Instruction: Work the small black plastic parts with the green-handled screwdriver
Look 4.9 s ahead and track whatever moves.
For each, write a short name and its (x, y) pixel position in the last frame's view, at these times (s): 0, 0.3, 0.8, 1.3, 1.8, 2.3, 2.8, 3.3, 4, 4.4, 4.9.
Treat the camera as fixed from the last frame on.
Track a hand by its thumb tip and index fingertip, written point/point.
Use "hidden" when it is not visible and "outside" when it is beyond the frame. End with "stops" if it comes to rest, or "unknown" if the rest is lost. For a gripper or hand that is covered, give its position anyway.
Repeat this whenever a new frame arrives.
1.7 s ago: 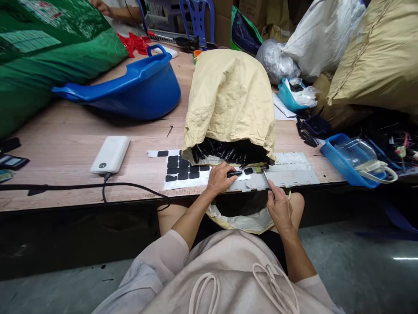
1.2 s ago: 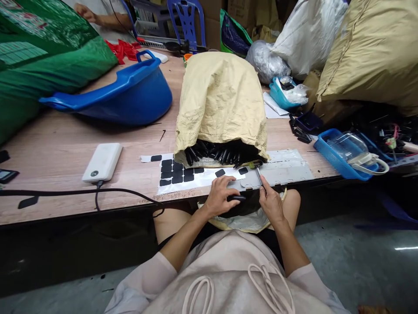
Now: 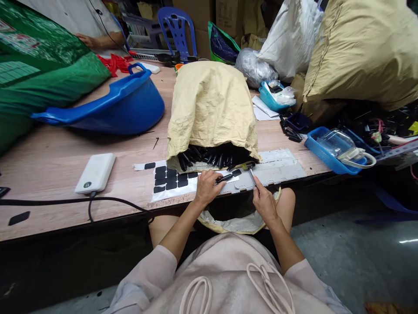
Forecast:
small hammer-like tool with green head and black handle: (253, 178) (254, 181) (245, 184) (241, 184) (252, 181) (254, 179) (253, 178) (252, 179) (252, 179) (254, 182) (245, 184)
slim black plastic part: (224, 178) (225, 178) (226, 177) (225, 178) (226, 178) (229, 190) hidden hidden hidden hidden hidden
slim black plastic part: hidden hidden hidden hidden hidden hidden hidden (219, 164) (223, 177) (227, 176) (227, 176)
left hand: (224, 182)/(223, 178) (226, 180)/(226, 177) (227, 179)/(227, 176) (226, 180)/(226, 175) (227, 181)/(226, 177) (232, 191)/(231, 187) (233, 205)/(232, 200) (223, 164)/(218, 163) (223, 180)/(222, 178) (226, 178)/(227, 174) (227, 179)/(228, 176)
right hand: (255, 189)/(253, 176) (254, 191)/(254, 179) (249, 194)/(245, 182) (246, 195)/(242, 182) (257, 190)/(254, 180) (258, 190)/(255, 178) (258, 190)/(255, 178) (257, 190)/(255, 178) (257, 190)/(254, 178) (256, 191)/(254, 180) (248, 196)/(244, 181)

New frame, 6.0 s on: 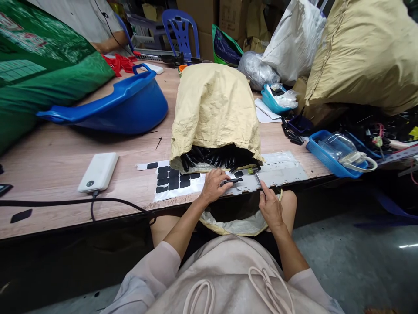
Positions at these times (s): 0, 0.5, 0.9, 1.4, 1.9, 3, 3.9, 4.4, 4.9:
small hammer-like tool with green head and black handle: (258, 181) (257, 180) (257, 180) (257, 181) (257, 179) (240, 189) (254, 181) stops
slim black plastic part: hidden hidden hidden (214, 176) (226, 176) (226, 178) (232, 190) hidden hidden
left hand: (231, 184)/(230, 181) (239, 212)/(238, 203) (213, 160)/(209, 158) (211, 180)/(211, 174) (225, 179)/(224, 176) (227, 180)/(227, 177) (233, 194)/(234, 189) (234, 212)/(234, 209) (210, 165)/(211, 157)
right hand: (263, 193)/(261, 180) (262, 193)/(260, 181) (262, 193)/(260, 181) (262, 193)/(260, 180) (261, 192)/(260, 180) (244, 200)/(239, 186) (258, 193)/(255, 180) stops

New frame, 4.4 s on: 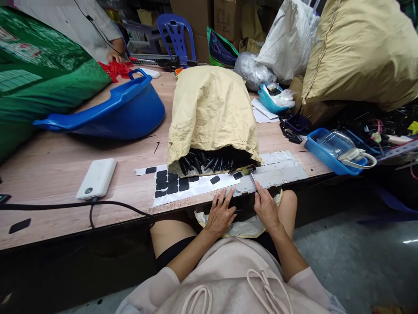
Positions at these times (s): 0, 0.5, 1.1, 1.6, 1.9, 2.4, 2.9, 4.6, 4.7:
small hammer-like tool with green head and black handle: (253, 181) (253, 181) (252, 181) (247, 186) (243, 188) (238, 192) (254, 181) (254, 183) (252, 186)
left hand: (235, 214)/(235, 211) (209, 168)/(209, 159) (223, 183)/(225, 178) (225, 182)/(226, 178) (226, 182)/(227, 178) (226, 182)/(227, 178) (228, 186)/(228, 183) (226, 182)/(226, 178) (226, 182)/(226, 178)
right hand: (257, 194)/(255, 181) (257, 194)/(254, 181) (257, 195)/(254, 181) (251, 199)/(248, 186) (248, 202)/(243, 186) (243, 203)/(238, 189) (259, 195)/(256, 182) (255, 196)/(254, 182) (253, 198)/(252, 183)

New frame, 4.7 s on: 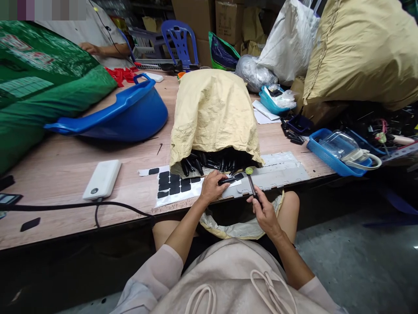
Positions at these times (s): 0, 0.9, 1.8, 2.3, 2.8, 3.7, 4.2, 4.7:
small hammer-like tool with green head and black handle: (253, 187) (237, 191) (256, 181) (257, 182) (257, 181) (256, 185) (247, 193) (239, 195)
slim black plastic part: (227, 181) (226, 181) (233, 196) hidden hidden hidden hidden hidden
left hand: (227, 183)/(228, 179) (227, 183)/(227, 181) (235, 197)/(234, 195) (244, 214)/(243, 203) (202, 166)/(197, 169) (229, 186)/(228, 183) stops
right hand: (254, 199)/(253, 184) (244, 202)/(238, 189) (262, 193)/(258, 181) (262, 193)/(259, 181) (262, 194)/(258, 181) (258, 195)/(256, 185) (250, 205)/(247, 189) (244, 206)/(239, 191)

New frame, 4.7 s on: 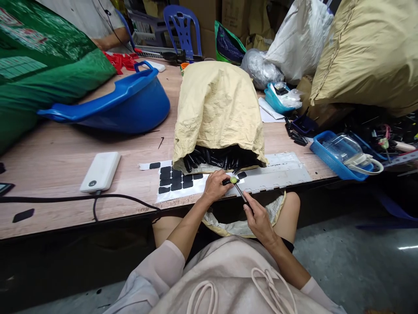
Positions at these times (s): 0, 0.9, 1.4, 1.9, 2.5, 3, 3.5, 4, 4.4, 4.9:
small hammer-like tool with green head and black handle: (241, 194) (258, 181) (258, 181) (258, 181) (258, 181) (262, 184) (252, 192) (243, 192) (263, 184) (259, 182)
slim black plastic part: (229, 181) (239, 202) hidden hidden hidden hidden hidden hidden hidden hidden
slim black plastic part: hidden hidden hidden (224, 162) (230, 181) (231, 181) (231, 181) (230, 181) (233, 182) (241, 193)
left hand: (232, 183)/(232, 181) (239, 205)/(239, 201) (239, 214)/(238, 210) (228, 163)/(224, 161) (229, 183)/(229, 181) (232, 184)/(232, 181) (232, 183)/(233, 180) (232, 183)/(234, 180) (231, 186)/(234, 181) (240, 196)/(242, 193)
right hand: (246, 205)/(242, 190) (263, 194)/(261, 181) (262, 194)/(261, 181) (262, 193)/(260, 180) (261, 194)/(260, 181) (262, 195)/(262, 182) (255, 204)/(253, 189) (249, 204)/(245, 190) (269, 196)/(265, 184) (265, 195)/(262, 182)

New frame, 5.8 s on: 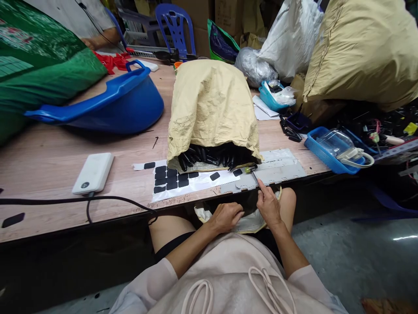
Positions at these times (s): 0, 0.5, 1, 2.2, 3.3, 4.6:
small hammer-like tool with green head and black handle: (255, 179) (255, 179) (255, 179) (249, 185) (244, 189) (249, 185)
slim black plastic part: hidden hidden (218, 173) (229, 178) stops
left hand: (242, 213)/(242, 215) (207, 155)/(202, 155) (225, 177)/(222, 175) (230, 181)/(230, 177) stops
right hand: (261, 192)/(258, 179) (261, 192)/(257, 179) (260, 192)/(257, 179) (253, 196)/(251, 182) (247, 200)/(242, 185) (251, 197)/(248, 183)

